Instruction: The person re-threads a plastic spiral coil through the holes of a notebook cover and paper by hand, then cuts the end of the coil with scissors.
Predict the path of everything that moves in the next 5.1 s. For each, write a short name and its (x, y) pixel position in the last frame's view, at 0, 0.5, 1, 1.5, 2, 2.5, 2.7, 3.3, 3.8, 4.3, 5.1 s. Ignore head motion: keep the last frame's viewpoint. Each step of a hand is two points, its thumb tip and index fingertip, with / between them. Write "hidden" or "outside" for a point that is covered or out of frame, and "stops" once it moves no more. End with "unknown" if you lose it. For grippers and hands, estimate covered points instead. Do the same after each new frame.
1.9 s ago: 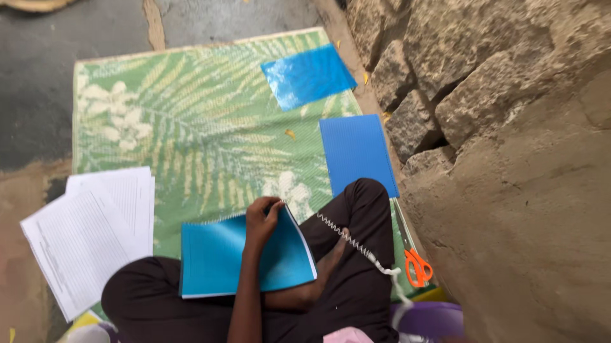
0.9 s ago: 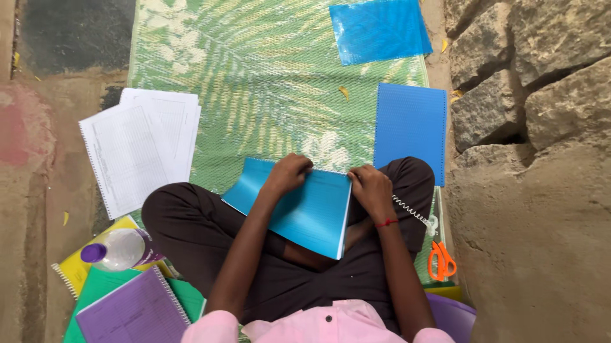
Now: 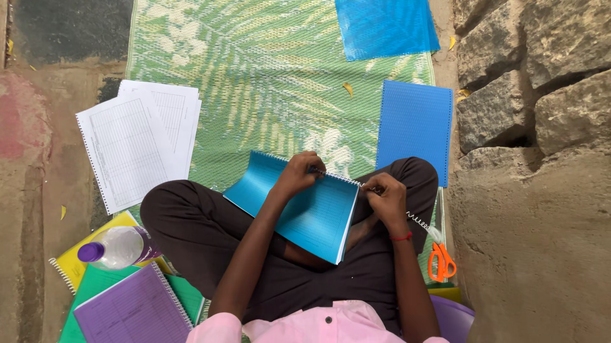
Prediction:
teal-covered notebook: (297, 204) (296, 204) (299, 204) (300, 204) (302, 206) (303, 204) (303, 202) (303, 203) (304, 202) (302, 201) (319, 205)
left hand: (322, 175)/(325, 170) (321, 174)/(327, 172) (311, 173)/(315, 172) (292, 168)/(298, 162) (280, 165)/(283, 161) (275, 159)/(278, 154) (269, 153)/(281, 149) (271, 154)/(284, 150) (279, 153)/(283, 149) (275, 150)/(279, 145) (303, 167)/(305, 161)
right hand: (363, 186)/(364, 183) (360, 189)/(363, 184) (362, 186)/(365, 186) (361, 186)/(367, 183) (370, 186)/(369, 180) (374, 185)/(375, 180) (373, 184)/(374, 178) (373, 186)/(377, 186) (374, 190)/(378, 185) (376, 189)/(379, 188) (308, 171)/(313, 162)

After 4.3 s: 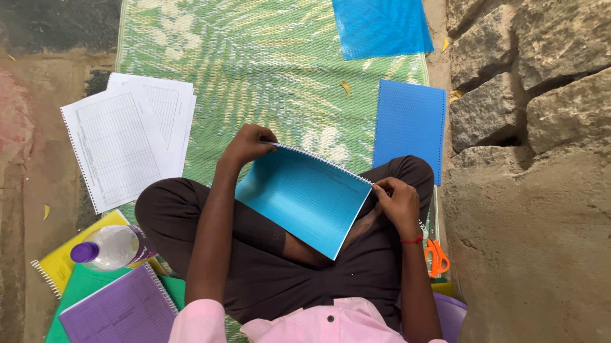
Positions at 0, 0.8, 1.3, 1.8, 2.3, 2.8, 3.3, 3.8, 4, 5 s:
teal-covered notebook: (301, 198) (322, 202) (322, 203) (324, 202) (327, 204) (328, 203) (333, 203) (335, 204) (334, 205) (342, 201)
white plastic spiral coil: (357, 176) (370, 183) (374, 185) (379, 184) (381, 185) (382, 182) stops
left hand: (273, 147)/(277, 141) (305, 164)/(307, 158) (308, 165)/(309, 160) (313, 162)/(316, 158) (312, 164)/(317, 160) (316, 164)/(320, 151) (311, 163)/(320, 156) (307, 164)/(321, 157) (305, 162)/(320, 155) (319, 160)/(314, 153)
right hand: (376, 186)/(379, 185) (311, 168)/(316, 159) (315, 167)/(316, 161) (319, 169)/(324, 162) (328, 172)/(330, 161) (338, 165)/(334, 161) (335, 167)/(338, 158) (343, 167)/(347, 158) (347, 169)/(346, 161) (354, 174)/(360, 170)

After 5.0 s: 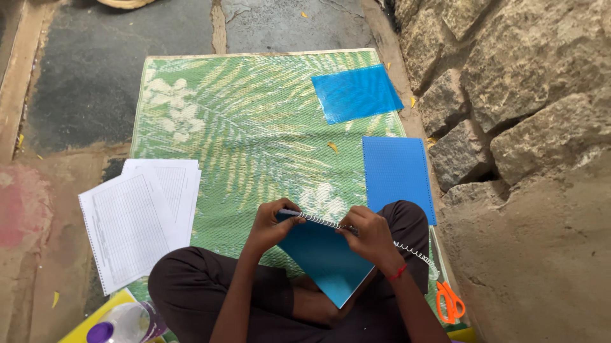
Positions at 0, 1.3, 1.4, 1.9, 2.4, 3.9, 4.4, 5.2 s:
teal-covered notebook: (329, 255) (320, 254) (320, 253) (317, 253) (316, 252) (318, 256) stops
white plastic spiral coil: (368, 234) (361, 228) (361, 227) (359, 225) (358, 224) (359, 224) (363, 228) (362, 229)
left hand: (304, 219)/(299, 213) (295, 217)/(299, 208) (295, 216)/(299, 206) (292, 217)/(297, 209) (292, 214)/(294, 207) (300, 222)/(302, 213) (297, 218)/(300, 211) (295, 224)/(309, 206)
right hand: (337, 228)/(342, 224) (310, 221)/(312, 211) (307, 219)/(309, 210) (302, 218)/(306, 206) (304, 217)/(308, 210) (302, 223)/(314, 218) (315, 222)/(313, 215) (311, 229)/(311, 217)

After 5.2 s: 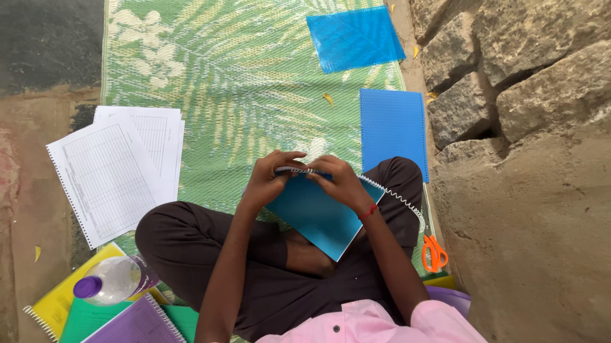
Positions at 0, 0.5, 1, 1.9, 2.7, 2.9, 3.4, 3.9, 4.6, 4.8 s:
teal-covered notebook: (317, 210) (319, 208) (273, 259) (254, 266) stops
white plastic spiral coil: (361, 178) (347, 186) (330, 222) (309, 249) (309, 248) (306, 248) (309, 250) (308, 249) stops
left hand: (291, 173)/(306, 154) (300, 177)/(296, 150) (262, 179)/(248, 189) (261, 188)/(255, 183) (262, 188)/(255, 185) (261, 189)/(255, 185) (264, 190)/(259, 186) (263, 193)/(259, 186) (263, 189)/(258, 183) (263, 188)/(258, 179)
right hand: (307, 179)/(308, 165) (312, 181)/(316, 172) (318, 213)/(323, 218) (306, 250)/(302, 245) (290, 227)/(287, 225) (279, 221)/(285, 216) (269, 209)/(277, 202) (268, 200)/(276, 195) (273, 192)/(271, 186) (274, 192)/(274, 188)

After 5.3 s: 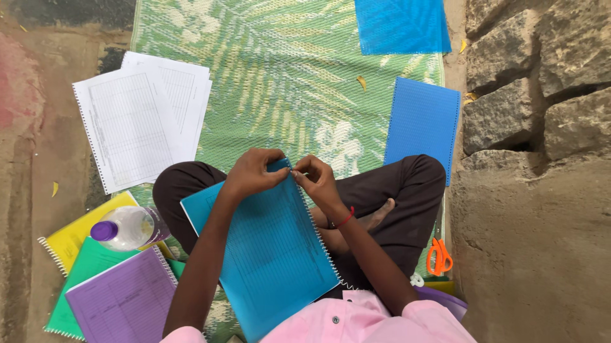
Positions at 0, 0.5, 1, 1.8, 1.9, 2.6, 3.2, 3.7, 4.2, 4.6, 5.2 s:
left hand: (286, 171)/(282, 163) (284, 174)/(284, 164) (287, 172)/(284, 164) (288, 170)/(285, 163) (288, 170)/(285, 162) (296, 183)/(281, 177) (296, 186)/(303, 162) (301, 187)/(307, 152) (290, 184)/(304, 146) (288, 173)/(298, 158) (288, 171)/(283, 162)
right hand: (293, 173)/(296, 171) (290, 179)/(291, 171) (291, 191)/(293, 185) (310, 228)/(310, 214) (317, 237)/(312, 223) (321, 264)/(321, 252) (326, 277)/(325, 257) (331, 279)/(326, 256) (302, 214)/(298, 205) (303, 195)/(298, 189) (294, 184)/(298, 183)

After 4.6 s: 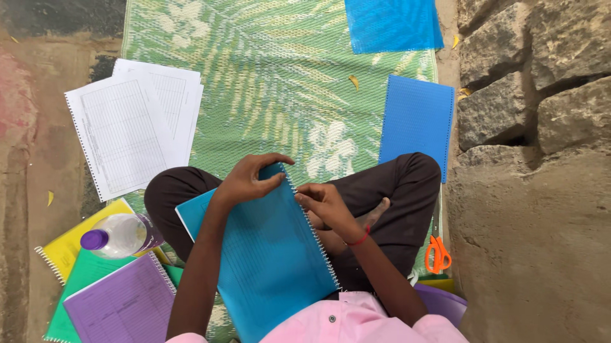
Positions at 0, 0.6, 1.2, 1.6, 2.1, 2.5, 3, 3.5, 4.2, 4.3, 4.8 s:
left hand: (282, 179)/(291, 163) (282, 177)/(277, 168) (284, 176)/(280, 168) (287, 176)/(283, 170) (283, 172)/(283, 167) (281, 176)/(283, 166) (281, 176)/(284, 166) (280, 175)/(282, 165) (285, 180)/(281, 169) (286, 179)/(282, 169) (287, 181)/(291, 164)
right hand: (298, 199)/(295, 193) (289, 189)/(294, 187) (290, 187)/(294, 191) (295, 195)/(290, 190) (295, 191)/(292, 185) (291, 179)/(289, 174) (289, 179)/(288, 172) (290, 178)/(288, 177) (292, 186)/(289, 183) (291, 186)/(289, 183) (295, 203)/(298, 197)

